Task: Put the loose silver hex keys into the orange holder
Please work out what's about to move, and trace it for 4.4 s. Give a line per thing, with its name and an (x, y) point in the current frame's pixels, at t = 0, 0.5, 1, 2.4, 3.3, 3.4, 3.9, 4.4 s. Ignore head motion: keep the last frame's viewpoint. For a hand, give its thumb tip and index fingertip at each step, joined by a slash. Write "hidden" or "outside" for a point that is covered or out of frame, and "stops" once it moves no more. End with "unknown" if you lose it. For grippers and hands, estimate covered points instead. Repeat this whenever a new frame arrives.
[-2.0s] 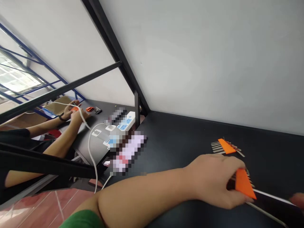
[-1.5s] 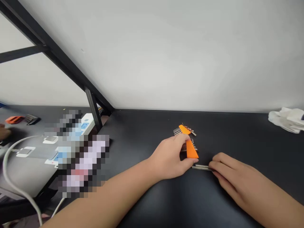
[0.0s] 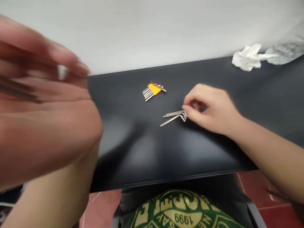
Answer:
orange hex key holder: hidden hidden (135, 100) (151, 106) (165, 115) (160, 113) (152, 105) (162, 114)
medium-large silver hex key: (176, 113) (170, 117) stops
medium-small silver hex key: hidden hidden hidden hidden (168, 108) (168, 106) (173, 104) hidden

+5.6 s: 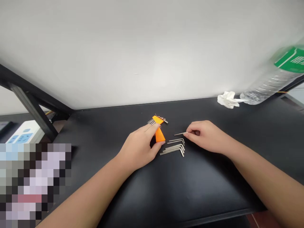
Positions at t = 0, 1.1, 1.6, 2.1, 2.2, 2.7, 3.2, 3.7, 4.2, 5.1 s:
orange hex key holder: (160, 136) (165, 142) (159, 134) (158, 133) (159, 134) (159, 138) (160, 138) (160, 139) (160, 139) (165, 144)
largest silver hex key: (171, 151) (171, 151) (171, 151) (171, 145) (174, 139) (173, 137) (175, 138) (173, 139) (174, 140) (173, 148)
small silver hex key: (180, 134) (177, 140) (177, 140) hidden hidden hidden hidden hidden hidden hidden
left hand: (161, 141)/(162, 128) (166, 146)/(167, 135) (161, 139)/(161, 125) (160, 138)/(160, 125) (160, 139)/(160, 125) (160, 143)/(159, 134) (161, 144)/(160, 134) (161, 144)/(160, 134) (162, 145)/(161, 135) (168, 150)/(163, 144)
right hand: (186, 132)/(191, 139) (183, 136)/(183, 141) (186, 137)/(181, 136) (182, 143)/(180, 142) (184, 137)/(181, 135) (184, 137)/(179, 136) (184, 138)/(188, 143) (184, 139)/(182, 142) (186, 139)/(184, 144) (183, 150)/(176, 153)

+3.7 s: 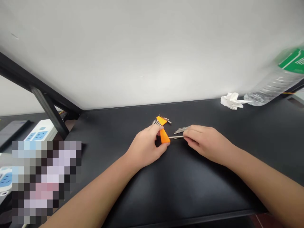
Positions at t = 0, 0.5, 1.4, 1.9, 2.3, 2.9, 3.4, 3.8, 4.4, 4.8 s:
orange hex key holder: (164, 137) (165, 138) (169, 143) (167, 141) (168, 141) (170, 145) (171, 146) (169, 144) (168, 144) (167, 141)
largest silver hex key: (177, 137) (178, 139) (177, 146) (168, 145) (169, 145) (170, 149) (171, 151) (170, 149) (169, 149) (168, 146)
second-largest silver hex key: (177, 147) (177, 147) (177, 147) (182, 139) (178, 141) (176, 145) (172, 148) (170, 146) (169, 146) (168, 143)
medium-large silver hex key: hidden hidden hidden hidden hidden hidden hidden hidden (181, 131) (184, 142)
left hand: (166, 142)/(164, 133) (167, 144)/(165, 134) (172, 149)/(168, 142) (169, 146)/(167, 139) (169, 147)/(167, 140) (171, 150)/(168, 143) (172, 152)/(170, 146) (171, 150)/(169, 141) (171, 149)/(169, 139) (170, 146)/(169, 135)
right hand: (187, 138)/(186, 141) (190, 138)/(187, 143) (187, 148)/(180, 150) (192, 139)/(191, 143) (187, 141)/(188, 145) (188, 148)/(183, 151) (181, 155)/(180, 153) (186, 138)/(182, 138) (190, 132)/(185, 132) (195, 141)/(195, 144)

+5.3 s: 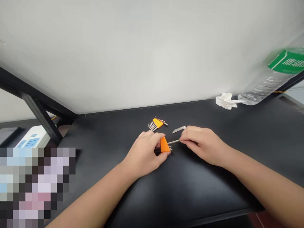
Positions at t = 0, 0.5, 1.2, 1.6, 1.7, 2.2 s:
orange hex key holder: (164, 146) (170, 150) (165, 145) stops
medium-large silver hex key: (174, 142) (169, 150) (166, 146) stops
medium silver hex key: hidden hidden (178, 131) (181, 143) (178, 143) (175, 142)
left hand: (167, 151)/(166, 140) (171, 155)/(171, 147) (167, 151)/(167, 138) stops
right hand: (185, 140)/(182, 146) (183, 155)/(175, 156) (188, 132)/(183, 133) (193, 142)/(193, 145) (189, 142)/(190, 146) (184, 141)/(184, 147)

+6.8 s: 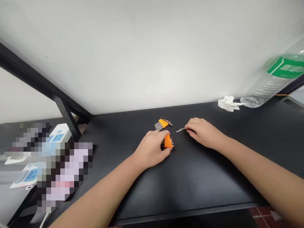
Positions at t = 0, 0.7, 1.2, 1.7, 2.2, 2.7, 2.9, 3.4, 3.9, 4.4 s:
orange hex key holder: (168, 141) (167, 141) (168, 141) (169, 140) (170, 143) (176, 146) (178, 149) (171, 141) stops
largest silver hex key: (168, 146) (167, 146) (168, 146) (170, 144) (170, 147) (177, 151) (179, 154) (171, 145) stops
second-largest silver hex key: (168, 144) (167, 143) (168, 144) (170, 142) (170, 145) (177, 149) (179, 151) (171, 143) stops
medium-large silver hex key: (168, 142) (167, 141) (168, 141) (170, 140) (170, 143) (176, 146) (178, 148) (171, 141) stops
medium silver hex key: (168, 139) (167, 139) (168, 139) (169, 138) (170, 141) (176, 144) (174, 142) (171, 139) stops
medium-small silver hex key: (181, 130) (179, 129) (184, 135) (177, 135) (176, 139) (179, 142) (177, 140) (171, 137) stops
small silver hex key: (183, 126) (183, 126) (183, 126) (183, 126) (183, 126) (183, 126) (183, 126) (184, 127) (185, 126) (178, 135)
left hand: (169, 146)/(171, 136) (168, 146)/(171, 136) (169, 146)/(171, 135) (170, 145)/(172, 134) (171, 147)/(174, 137) (176, 150)/(179, 138) (178, 152)/(181, 140) (172, 146)/(174, 133) stops
right hand: (189, 130)/(187, 132) (187, 131)/(185, 132) (192, 135)/(194, 139) (185, 136)/(184, 141) (185, 140)/(181, 144) (180, 141)/(184, 143) (178, 140)/(184, 145) (191, 128)/(192, 132) (192, 129)/(192, 132) (186, 135)/(183, 138)

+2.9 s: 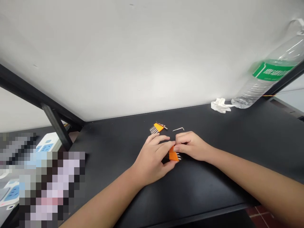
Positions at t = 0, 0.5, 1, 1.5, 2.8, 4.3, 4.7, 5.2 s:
orange hex key holder: (173, 155) (166, 146) (166, 145) (167, 146) (168, 149) stops
largest silver hex key: (175, 160) (167, 151) (166, 150) (167, 151) (168, 154) stops
second-largest silver hex key: (174, 156) (167, 149) (166, 148) (167, 149) (168, 151) stops
medium-large silver hex key: (174, 154) (167, 146) (166, 145) (167, 147) (168, 149) stops
medium-small silver hex key: (172, 146) (166, 143) (166, 141) (167, 142) (167, 145) stops
small silver hex key: (179, 129) (180, 131) (180, 130) (173, 140) (172, 142) (167, 144) stops
smallest silver hex key: (179, 129) (179, 129) (179, 129) (179, 129) (179, 129) (182, 138) (174, 142) (174, 141)
left hand: (173, 157)/(176, 145) (168, 152)/(169, 138) (167, 151)/(168, 137) (168, 151)/(169, 138) (170, 155)/(170, 142) stops
right hand: (173, 146)/(179, 151) (186, 132)/(188, 136) (188, 133)/(188, 136) (181, 139)/(179, 143) (182, 141)/(176, 146) (190, 139)/(191, 142) (183, 143)/(183, 146) (183, 142)/(183, 147)

